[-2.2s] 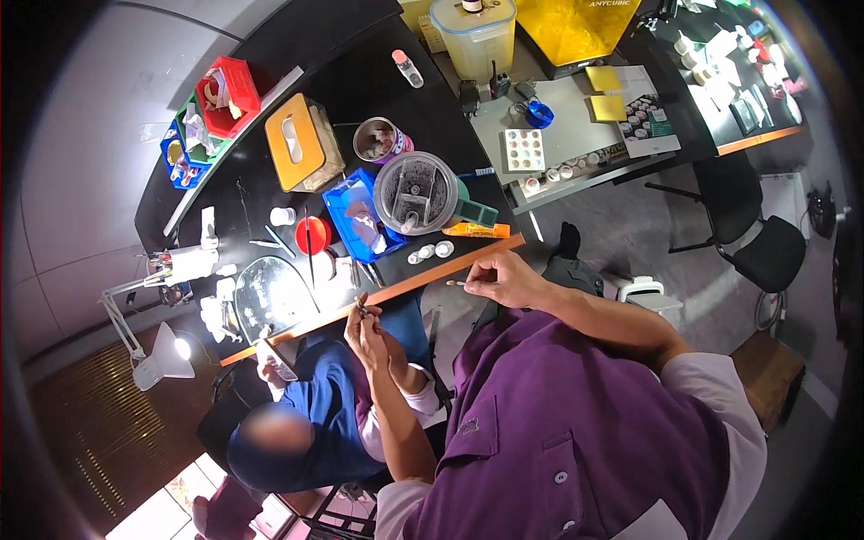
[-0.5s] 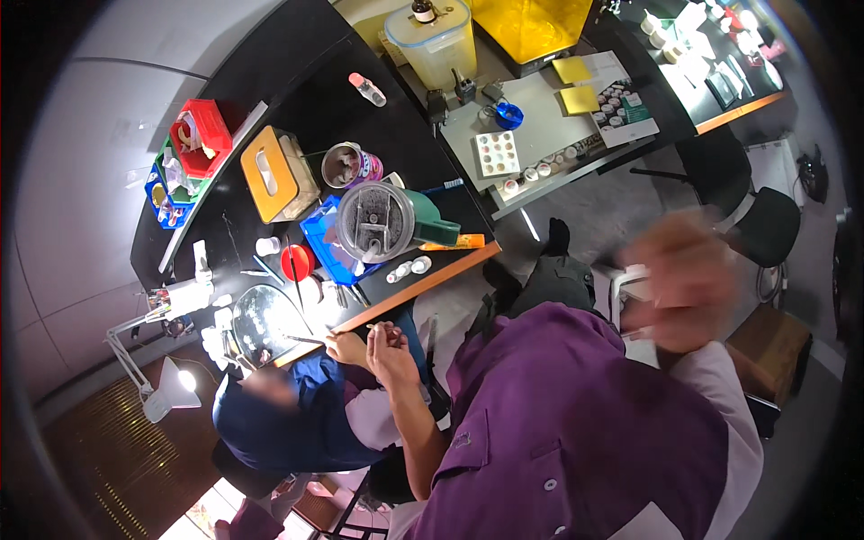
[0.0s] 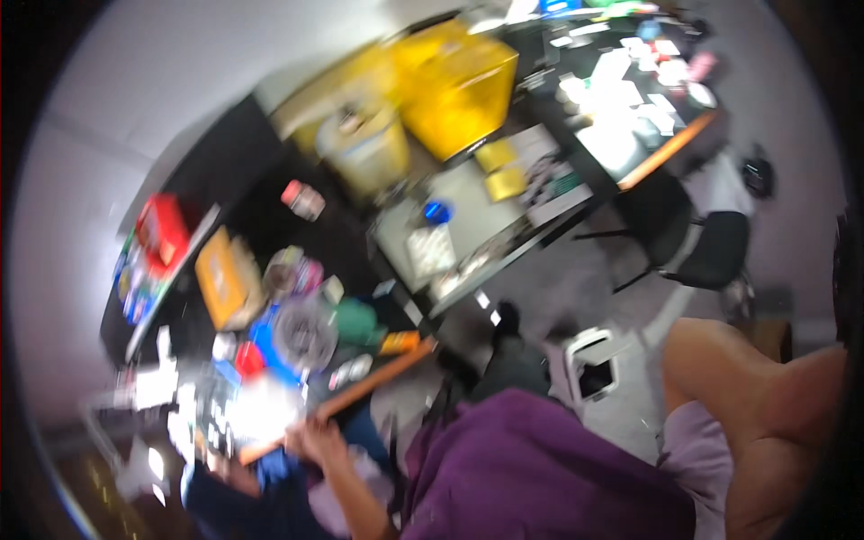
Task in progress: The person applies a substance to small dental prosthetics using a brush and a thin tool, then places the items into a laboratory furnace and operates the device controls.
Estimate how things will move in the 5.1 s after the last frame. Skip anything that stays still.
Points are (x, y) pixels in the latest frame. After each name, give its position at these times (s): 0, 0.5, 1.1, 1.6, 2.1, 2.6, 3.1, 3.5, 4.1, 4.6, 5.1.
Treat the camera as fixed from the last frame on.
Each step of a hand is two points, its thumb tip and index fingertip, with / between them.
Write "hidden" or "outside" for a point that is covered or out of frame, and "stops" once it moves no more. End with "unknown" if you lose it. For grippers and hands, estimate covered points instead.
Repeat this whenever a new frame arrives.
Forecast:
small tooth shade tab: hidden hidden (558, 329) (582, 292) (602, 257) hidden hidden hidden hidden hidden (588, 238)
left hand: (306, 415)/(310, 418) (300, 417)/(304, 416) (300, 421)/(304, 418) (299, 417)/(305, 420) (291, 415)/(292, 410) (309, 409)/(315, 408) (327, 405)/(334, 405) (325, 408)/(326, 399) (332, 405)/(335, 406) (323, 421)/(325, 415) (321, 436)/(318, 433)

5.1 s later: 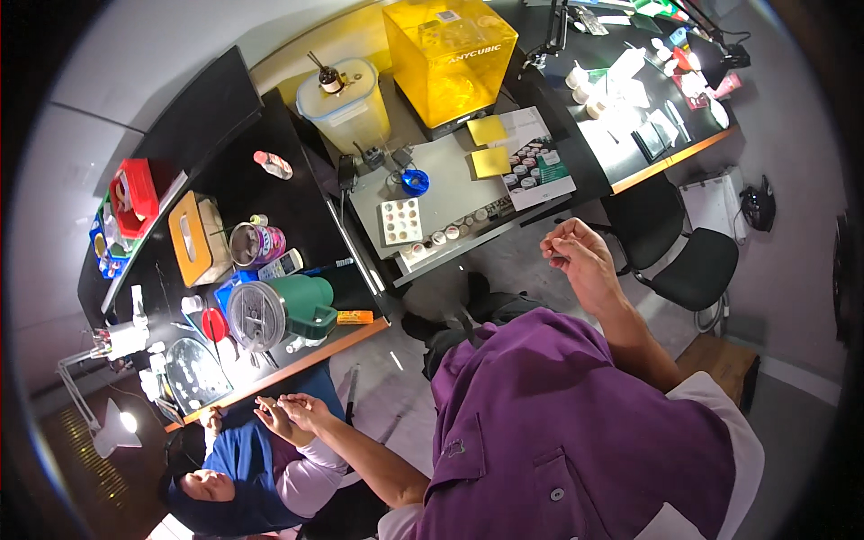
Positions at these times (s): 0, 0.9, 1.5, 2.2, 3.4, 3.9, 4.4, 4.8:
left hand: (277, 397)/(275, 393) (287, 405)/(289, 401) (402, 370)/(408, 377) (395, 352)/(404, 355) (467, 329)/(458, 305) (430, 348)/(428, 341) (443, 453)/(442, 454) (410, 403)/(407, 400)
right hand: (558, 236)/(555, 234) (583, 229)/(581, 223) (552, 222)/(552, 226) (596, 166)/(583, 165) unknown

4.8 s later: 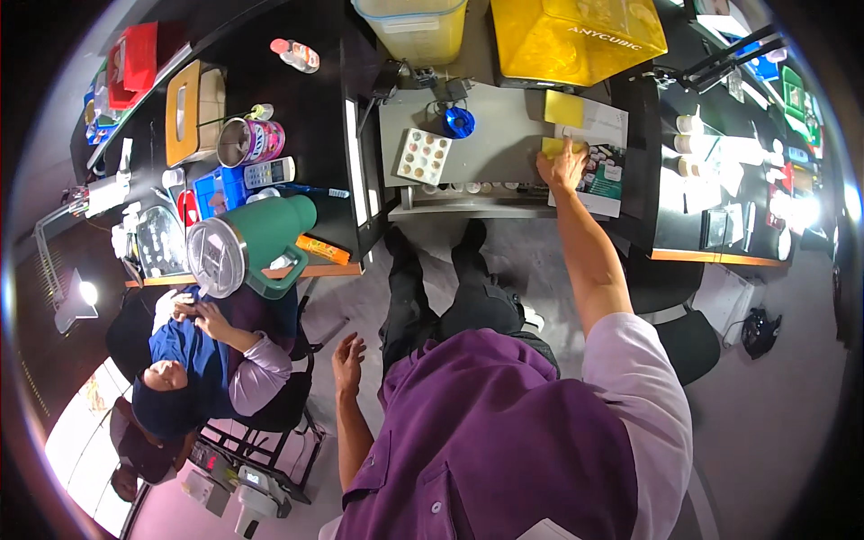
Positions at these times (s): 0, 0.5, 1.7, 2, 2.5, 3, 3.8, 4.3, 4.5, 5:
metal tweezers gripping a dental crown: hidden hidden hidden (270, 298) (259, 293) (243, 300) (426, 265) (614, 198) (627, 201) (562, 239)
yellow sponge: (560, 147) (618, 123) (622, 129) stops
left hand: (359, 332)/(359, 324) (370, 372)/(371, 367) (273, 334)/(261, 329) (269, 307)/(258, 298) (261, 294)/(257, 290) (251, 306)/(245, 303) (433, 308)/(431, 305) (615, 259)/(616, 247) (624, 259)/(625, 244) (566, 294)/(560, 286)
right hand: (553, 151)/(577, 135) (605, 124)/(634, 115) (372, 294)/(370, 287) (277, 304)/(271, 292) (252, 297)/(250, 290) (242, 296)/(239, 293) (445, 306)/(451, 287) (628, 253)/(628, 248) (687, 216)/(683, 217) (688, 200)/(687, 203)

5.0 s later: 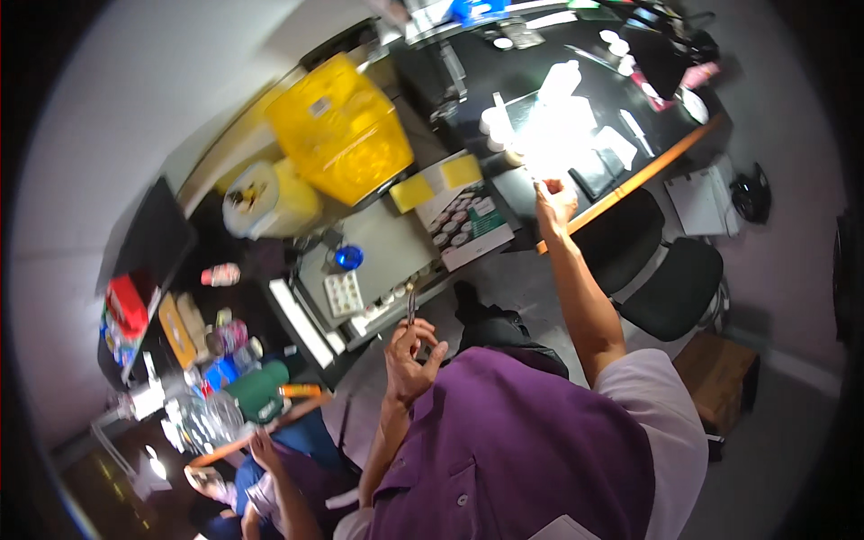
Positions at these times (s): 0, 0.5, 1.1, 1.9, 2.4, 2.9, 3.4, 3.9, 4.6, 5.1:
metal tweezers gripping a dental crown: (412, 308) (383, 360) (418, 351) (357, 459) (337, 533) outside outside outside outside outside
left hand: (444, 341)/(433, 339) (410, 398)/(397, 394) (394, 403)/(390, 393) (309, 479)/(316, 459) outside outside outside outside outside outside
right hand: (536, 178)/(540, 181) (383, 370)/(376, 367) (420, 344)/(410, 349) (358, 464)/(367, 464) (335, 535)/(343, 533) outside outside outside outside outside

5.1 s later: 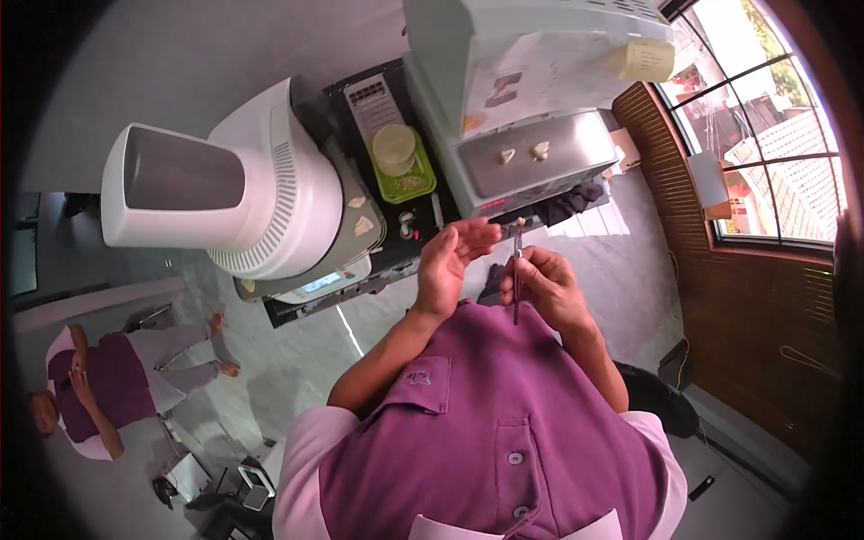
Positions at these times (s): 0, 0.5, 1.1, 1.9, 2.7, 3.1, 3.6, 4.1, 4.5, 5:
metal tweezers gripping a dental crown: (517, 262) (576, 204) (578, 191) (579, 191) (588, 180) (595, 181) (589, 181) (590, 173) (599, 169) (592, 175)
white ceramic firing stand: (540, 151) (540, 151) (540, 151) (540, 151) (540, 151) (540, 151) (539, 151) (537, 153) (566, 158) (570, 165)
left hand: (446, 224)/(483, 219) (511, 210)/(498, 239) (551, 226)/(535, 245) (560, 238)/(544, 249) (548, 231)/(531, 238) (537, 195)/(527, 183) (541, 158)/(538, 137) (541, 158)/(536, 146) (575, 162)/(554, 151) (583, 170)/(562, 159)
right hand: (521, 254)/(512, 266) (575, 195)/(570, 211) (579, 186)/(572, 199) (578, 184)/(572, 196) (592, 180)/(583, 184) (597, 185)/(589, 189) (591, 184)/(583, 188) (593, 178)/(585, 182) (603, 173)/(595, 179) (599, 179)/(588, 187)

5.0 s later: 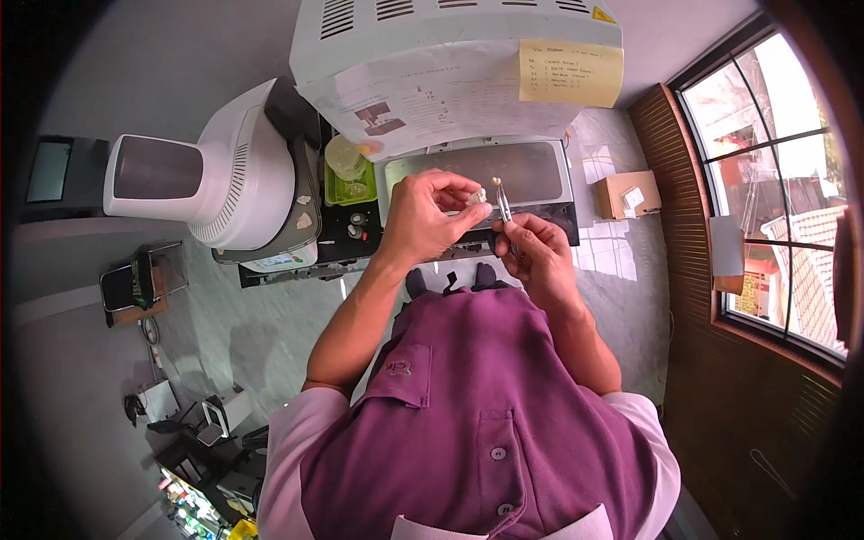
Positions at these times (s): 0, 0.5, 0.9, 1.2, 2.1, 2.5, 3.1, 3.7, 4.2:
metal tweezers gripping a dental crown: (505, 212) (496, 221) (494, 224) (494, 223) (535, 206) (538, 207) (537, 211) (537, 215) (525, 215)
white ceramic firing stand: (478, 197) (477, 205) (473, 208) (474, 207) (476, 183) (479, 182) (470, 184) stops
left hand: (489, 205)/(476, 189) (486, 214)/(477, 196) (485, 216)/(473, 202) (486, 216)/(472, 201) (485, 187)/(474, 171) (486, 186)/(476, 170) (482, 197)/(468, 175) (316, 224)/(299, 217) (312, 229)/(290, 223)
right hand: (512, 218)/(498, 224) (508, 220)/(490, 234) (506, 223)/(489, 239) (506, 224)/(491, 239) (542, 206)/(525, 215) (547, 206)/(532, 213) (545, 209)/(529, 216) (544, 217)/(528, 225) (533, 218)/(517, 228)

